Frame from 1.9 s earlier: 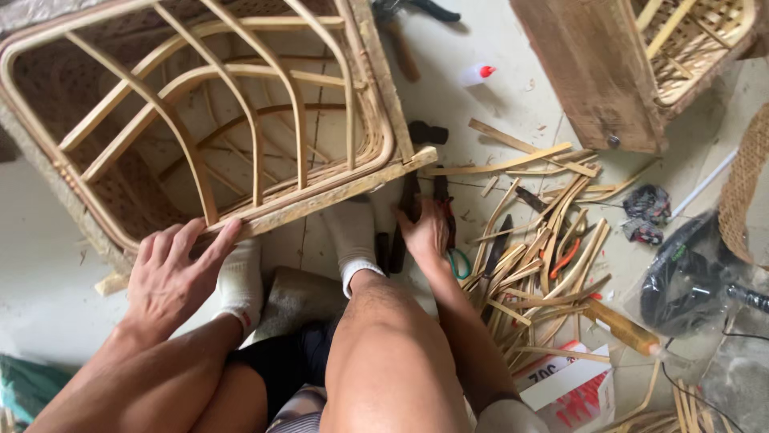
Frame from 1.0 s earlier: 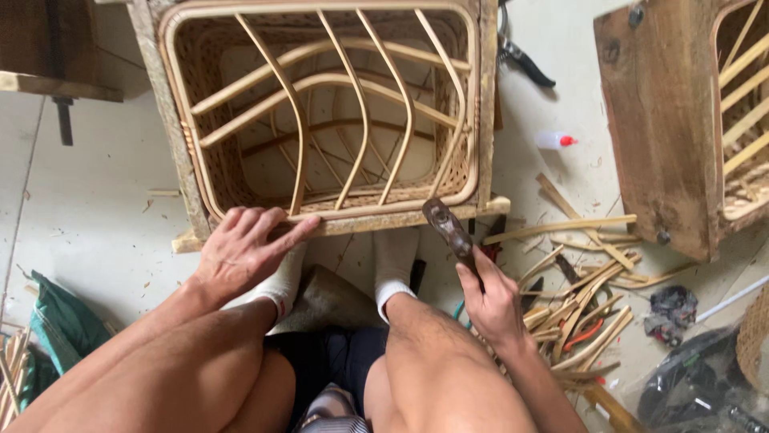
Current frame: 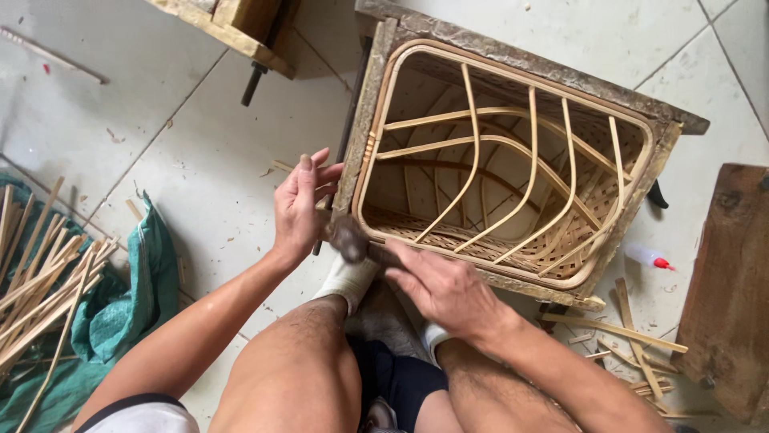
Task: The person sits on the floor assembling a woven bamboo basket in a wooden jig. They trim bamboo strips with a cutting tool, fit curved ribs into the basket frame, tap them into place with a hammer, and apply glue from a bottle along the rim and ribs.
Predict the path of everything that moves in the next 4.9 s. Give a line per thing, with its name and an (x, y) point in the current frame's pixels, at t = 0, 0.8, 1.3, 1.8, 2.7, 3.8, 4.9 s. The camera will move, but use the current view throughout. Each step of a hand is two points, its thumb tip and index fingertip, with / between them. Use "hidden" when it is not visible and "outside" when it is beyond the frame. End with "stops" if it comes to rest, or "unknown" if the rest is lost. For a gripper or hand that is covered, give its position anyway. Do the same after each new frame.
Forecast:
dark metal hammer with wooden handle: (380, 254) (569, 109) (630, 127) (643, 135) (695, 141) (624, 127) (634, 263)
left hand: (304, 162)/(325, 150) outside/(449, 44) (517, 2)/(453, 48) (547, 24)/(486, 64) (369, 264)/(403, 238) (372, 243)/(413, 236) (362, 235)/(404, 230)
right hand: (393, 278)/(390, 236) (563, 141)/(566, 107) (616, 151)/(617, 119) (640, 158)/(639, 132) (681, 162)/(670, 138) (629, 153)/(617, 136) (624, 277)/(623, 261)

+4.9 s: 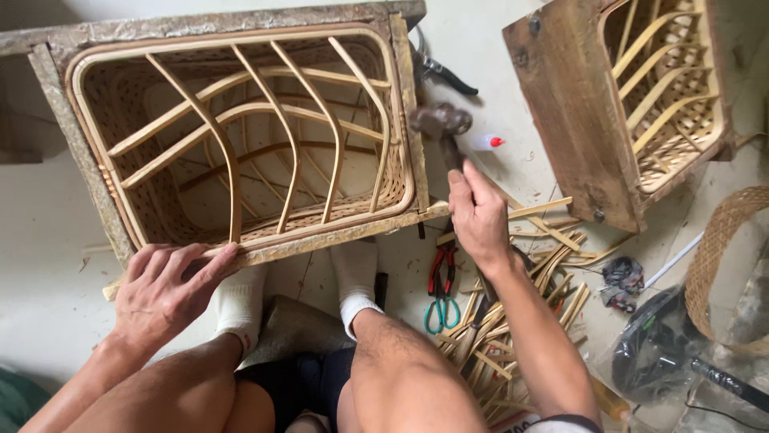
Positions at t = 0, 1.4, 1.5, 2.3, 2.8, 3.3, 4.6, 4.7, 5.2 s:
dark metal hammer with wooden handle: (453, 156) (459, 261) (445, 250) (297, 266) (109, 290) (97, 244) (403, 273) stops
left hand: (209, 270)/(233, 245) (205, 278)/(242, 245) (206, 279)/(243, 247) (117, 244)/(90, 211) (85, 246)/(134, 214) (84, 247)/(138, 214) (221, 258)/(199, 229) (214, 255)/(195, 228) (190, 250)/(165, 232)
right hand: (451, 173)/(448, 159) (458, 266)/(455, 260) (455, 268)/(456, 259) (347, 280)/(328, 248) (214, 284)/(182, 248) (201, 246)/(174, 208) (400, 274)/(411, 260) (398, 281)/(410, 266) (426, 266)/(455, 249)

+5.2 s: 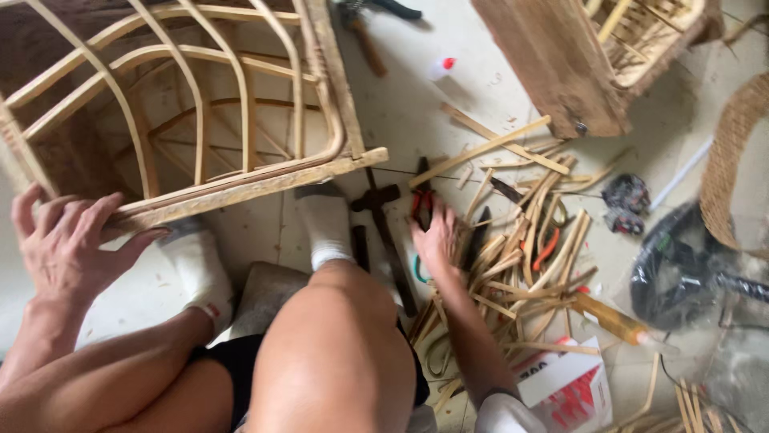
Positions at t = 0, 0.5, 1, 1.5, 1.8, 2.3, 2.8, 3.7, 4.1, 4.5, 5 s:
red-and-black handled pliers: (423, 198) (455, 199) (78, 179) (82, 181) (100, 187) (75, 66) outside outside outside outside (132, 70)
left hand: (149, 225)/(116, 207) (158, 243)/(177, 251) (178, 210)/(204, 231) (181, 208)/(206, 217) (184, 203)/(208, 214) outside (79, 36)/(14, 22) (66, 39)/outside (70, 43)/(3, 24) (59, 43)/outside (66, 53)/outside
right hand: (411, 220)/(438, 197) (469, 226)/(465, 228) (206, 177)/(162, 150) (181, 160)/(181, 149) (201, 169)/(200, 151) (186, 101)/(193, 110) (103, 78)/(126, 87) (88, 63)/(116, 82) (71, 52)/(109, 77) (96, 74)/(111, 93) (240, 131)/(258, 140)

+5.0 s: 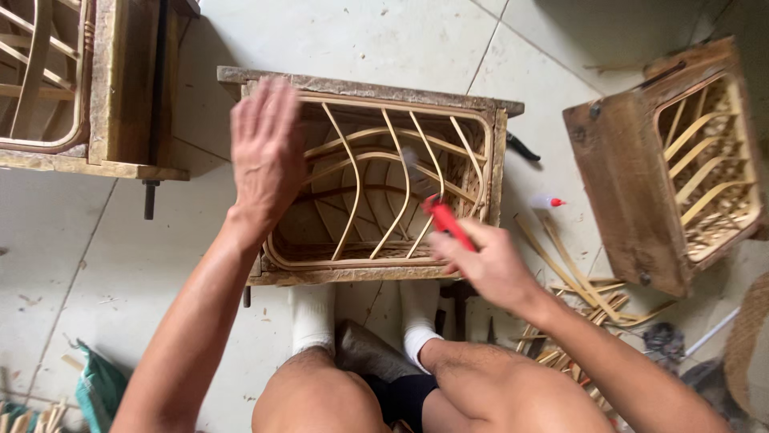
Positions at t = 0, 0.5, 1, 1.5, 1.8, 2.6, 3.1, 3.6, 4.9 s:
dark metal hammer with wooden handle: (460, 313) (460, 313) (460, 313) (464, 317) (532, 314) (417, 113) (527, 138) (542, 224) (464, 321)
red-and-black handled pliers: (437, 209) (538, 290) (503, 286) (500, 295) stops
left hand: (295, 129)/(290, 83) (297, 132)/(323, 87) (326, 281)/(317, 240) (325, 281)/(324, 248) (294, 292)/(337, 263) (296, 291)/(334, 259) (271, 291)/(321, 265) (267, 279)/(244, 235) (197, 235)/(209, 260)
right hand: (437, 239)/(431, 241) (503, 304)/(515, 307) (481, 309)/(499, 301) (454, 320)/(460, 314) (527, 331)/(531, 324) (428, 134)/(425, 113) (522, 146)/(509, 151) (532, 241)/(521, 243) (533, 244)/(554, 238)

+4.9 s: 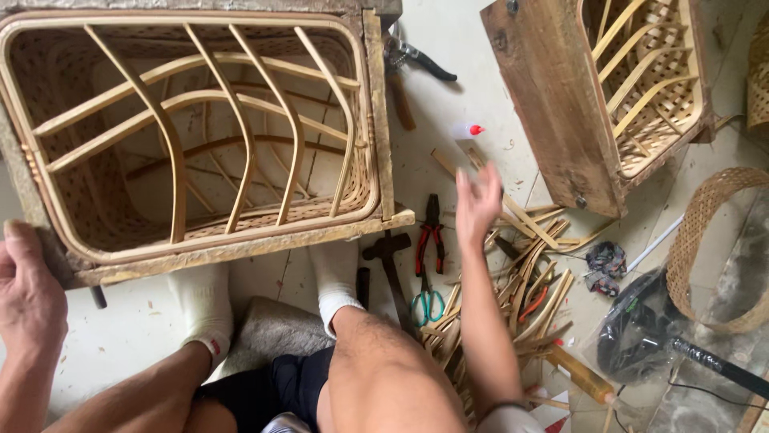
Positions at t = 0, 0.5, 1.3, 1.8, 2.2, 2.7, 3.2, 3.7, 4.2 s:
small glue bottle with red nozzle: (467, 131) (501, 59) (197, 31) (183, 26) (238, 33) (267, 32) (304, 38) (334, 38) (378, 42)
left hand: (17, 232)/(56, 258) outside/(30, 188) (111, 144)/(33, 88) (114, 144)/(39, 89) (111, 144)/(28, 86) (101, 147)/(20, 81) (95, 152)/(21, 80) (90, 150)/(22, 83) (87, 153)/(24, 88)
right hand: (463, 180)/(488, 170) (494, 72)/(485, 57) (210, 58)/(185, 7) (202, 53)/(170, 4) (249, 56)/(234, 12) (278, 51)/(265, 14) (309, 58)/(305, 21) (334, 57)/(336, 21) (371, 61)/(378, 26)

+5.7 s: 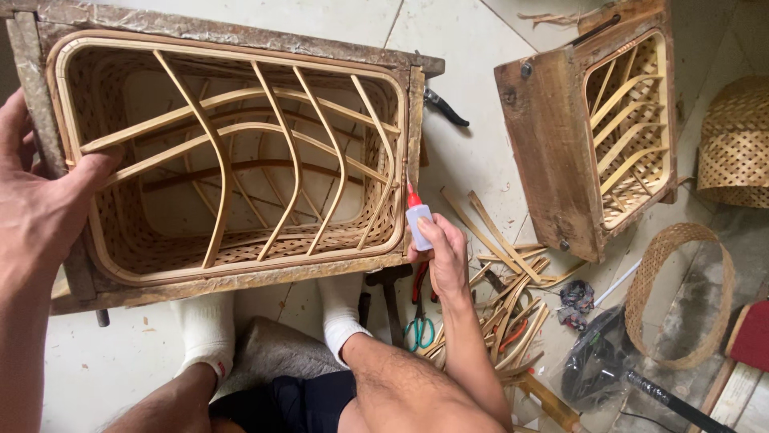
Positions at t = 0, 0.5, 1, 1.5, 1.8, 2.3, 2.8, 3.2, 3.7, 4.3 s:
small glue bottle with red nozzle: (419, 223) (413, 239) (412, 280) (409, 269) (409, 267) (366, 272) (340, 275) (307, 283) (285, 285) (246, 283)
right hand: (425, 220)/(413, 227) (420, 236)/(410, 246) (416, 280)/(407, 285) (408, 282)/(417, 254) (414, 279)/(417, 253) (374, 282)/(372, 258) (349, 287)/(344, 260) (314, 298)/(312, 267) (287, 300)/(287, 268) (250, 298)/(248, 269)

